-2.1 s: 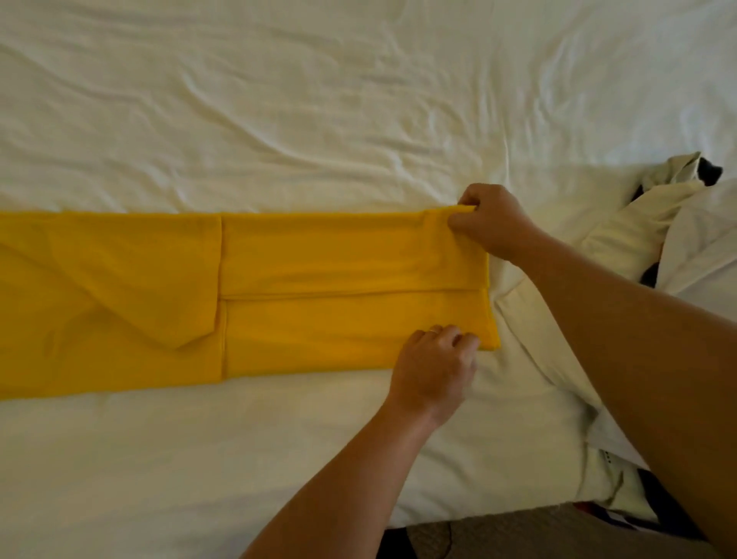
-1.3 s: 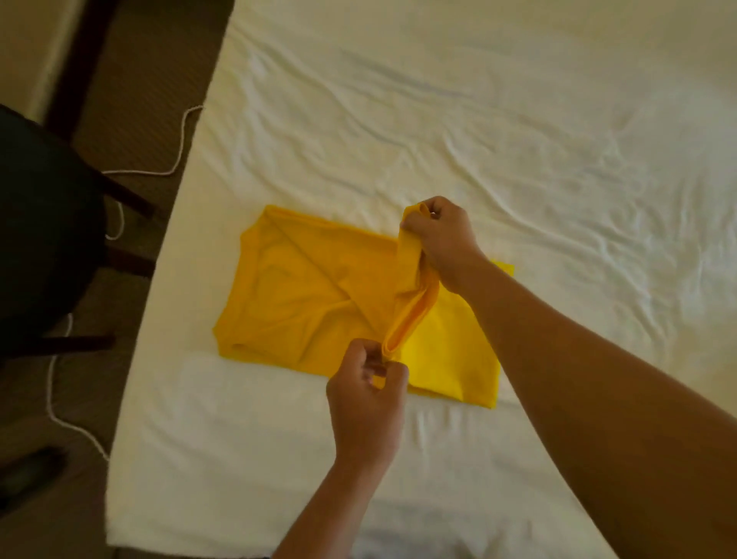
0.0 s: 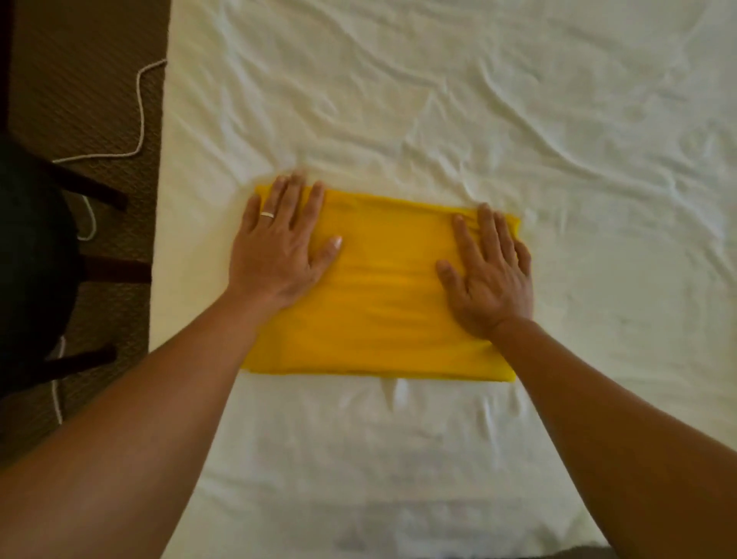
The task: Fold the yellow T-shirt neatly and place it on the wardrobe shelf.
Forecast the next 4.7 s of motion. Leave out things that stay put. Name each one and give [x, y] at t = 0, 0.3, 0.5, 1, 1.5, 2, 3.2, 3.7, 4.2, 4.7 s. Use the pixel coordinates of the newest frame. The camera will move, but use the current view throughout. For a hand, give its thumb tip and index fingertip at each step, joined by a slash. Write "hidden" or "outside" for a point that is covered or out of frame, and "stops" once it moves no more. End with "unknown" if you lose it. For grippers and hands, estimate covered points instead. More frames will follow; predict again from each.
yellow T-shirt: [382, 286] [382, 286] [382, 286] [384, 293] [453, 138] [395, 344] [398, 350] [402, 360] [505, 278] hidden
left hand: [334, 242]/[314, 190] [355, 320]/[349, 264] [313, 311]/[300, 261] [325, 214]/[308, 200] [274, 139]/[256, 125] [328, 456]/[319, 444] [303, 321]/[257, 355] [298, 330]/[291, 314] unknown
right hand: [444, 262]/[462, 218] [419, 326]/[435, 272] [443, 330]/[449, 284] [481, 225]/[480, 222] [647, 123]/[631, 134] [505, 417]/[514, 416] [514, 306]/[511, 318] [508, 316]/[514, 326] outside unknown

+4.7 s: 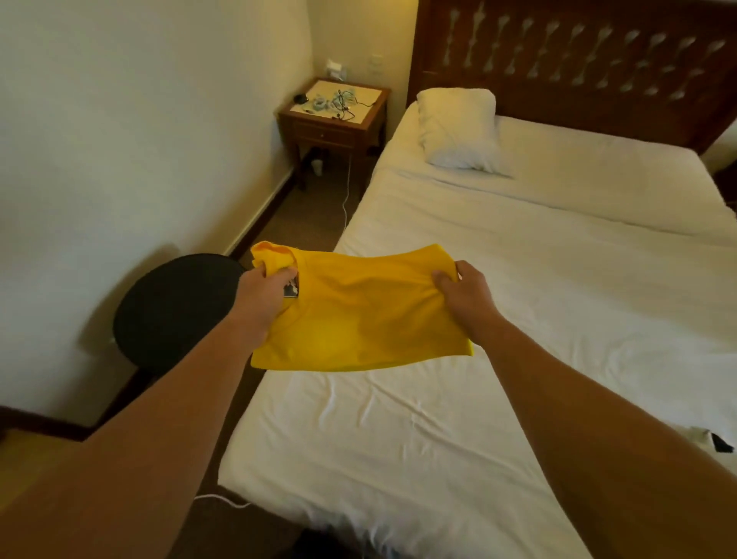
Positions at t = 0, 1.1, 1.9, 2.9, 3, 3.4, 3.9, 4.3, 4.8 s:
yellow T-shirt: [363, 311] outside outside outside outside outside outside outside outside
left hand: [291, 264]/[286, 268] outside outside outside outside outside outside outside unknown
right hand: [439, 267]/[442, 271] [0, 361]/[6, 341] outside outside outside outside outside outside outside

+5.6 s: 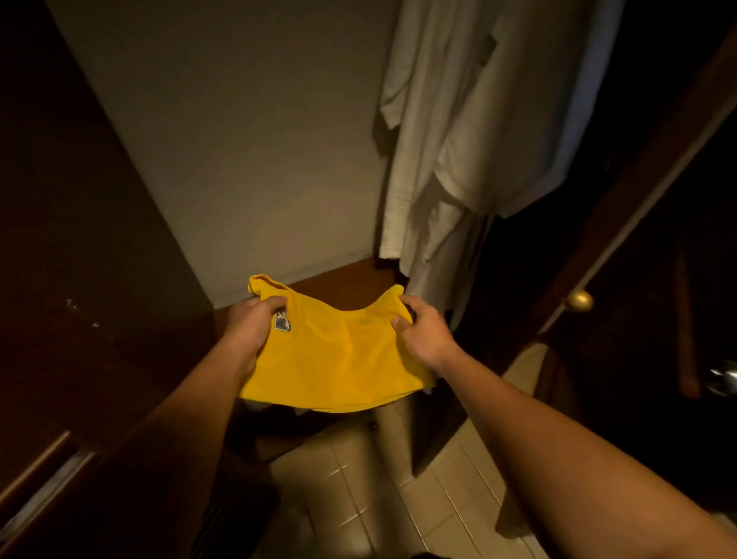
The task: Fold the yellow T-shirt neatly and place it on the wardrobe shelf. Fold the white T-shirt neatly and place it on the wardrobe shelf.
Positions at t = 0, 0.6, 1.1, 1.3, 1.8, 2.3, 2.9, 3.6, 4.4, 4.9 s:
yellow T-shirt: [334, 354] [314, 340] [313, 334] [307, 331] [306, 317] stops
left hand: [285, 296]/[287, 306] [273, 321]/[275, 322] [275, 320]/[275, 319] [270, 318]/[269, 317] [271, 312]/[264, 312] [298, 329]/[284, 318] [294, 330]/[285, 321] [291, 317]/[280, 310] [239, 419]/[225, 429] outside
right hand: [393, 318]/[399, 295] [343, 312]/[346, 298] [341, 309]/[343, 296] [336, 303]/[337, 291] [336, 293]/[337, 282] [326, 317]/[327, 304] [328, 316]/[329, 308] [331, 302]/[331, 299] [286, 386]/[294, 386] outside

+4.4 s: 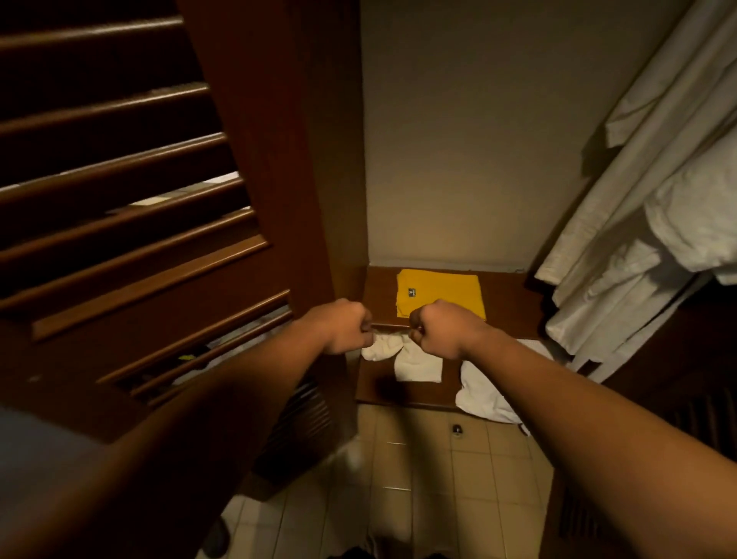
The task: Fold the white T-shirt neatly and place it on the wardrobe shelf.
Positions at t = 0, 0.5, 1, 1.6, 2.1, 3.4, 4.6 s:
left hand: [375, 337]/[363, 339] [245, 473]/[238, 476] outside outside outside outside unknown
right hand: [414, 331]/[419, 336] [303, 456]/[305, 459] [85, 554]/outside outside outside outside unknown

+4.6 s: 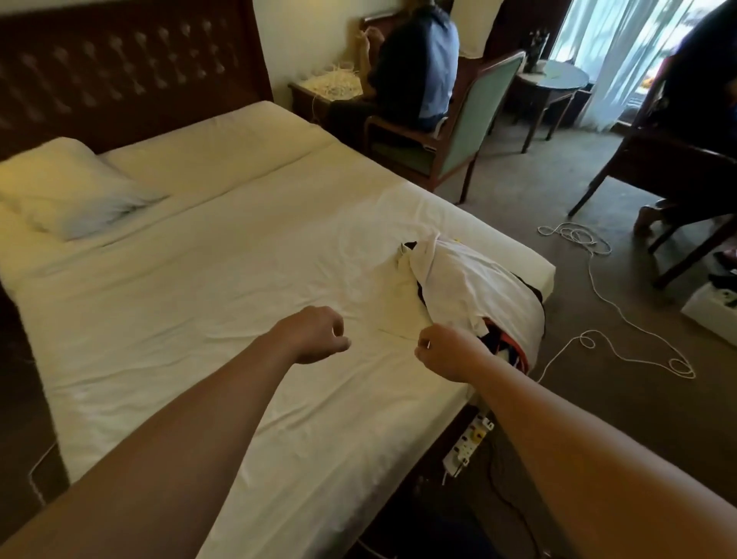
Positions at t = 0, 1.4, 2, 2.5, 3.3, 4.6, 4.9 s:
white T-shirt with colourful print: [478, 290] [463, 269] [343, 268] hidden hidden outside outside
left hand: [349, 341]/[338, 342] [336, 287]/[333, 290] [196, 262]/[185, 267] outside unknown
right hand: [420, 345]/[426, 352] [419, 264]/[420, 269] [245, 188]/[242, 172] unknown

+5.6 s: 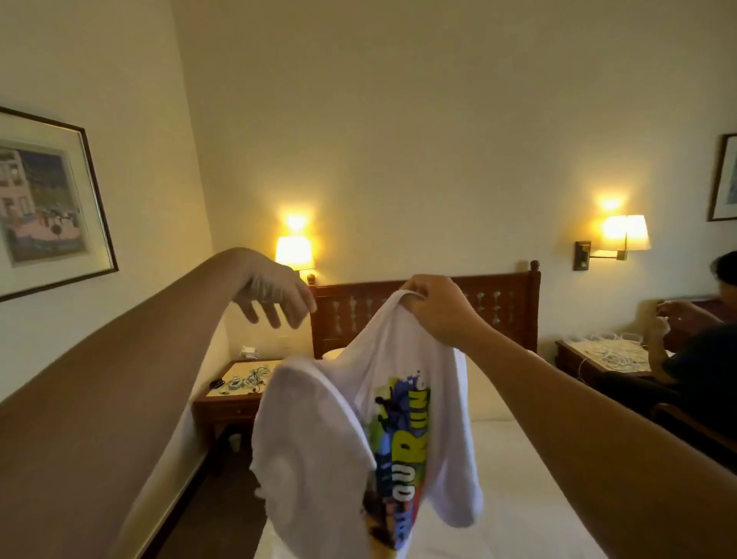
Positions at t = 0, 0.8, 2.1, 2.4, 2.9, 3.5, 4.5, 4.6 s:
white T-shirt with colourful print: [368, 438] [428, 448] [444, 494] [423, 432] [423, 463] outside outside outside
left hand: [303, 333]/[312, 318] [365, 305]/[364, 307] [323, 385]/[329, 395] [327, 341]/[330, 341] [318, 473]/[321, 470] outside outside outside
right hand: [404, 294]/[397, 302] [457, 337]/[477, 349] [530, 398]/[540, 407] [506, 359]/[512, 365] [531, 486]/[536, 493] outside outside outside

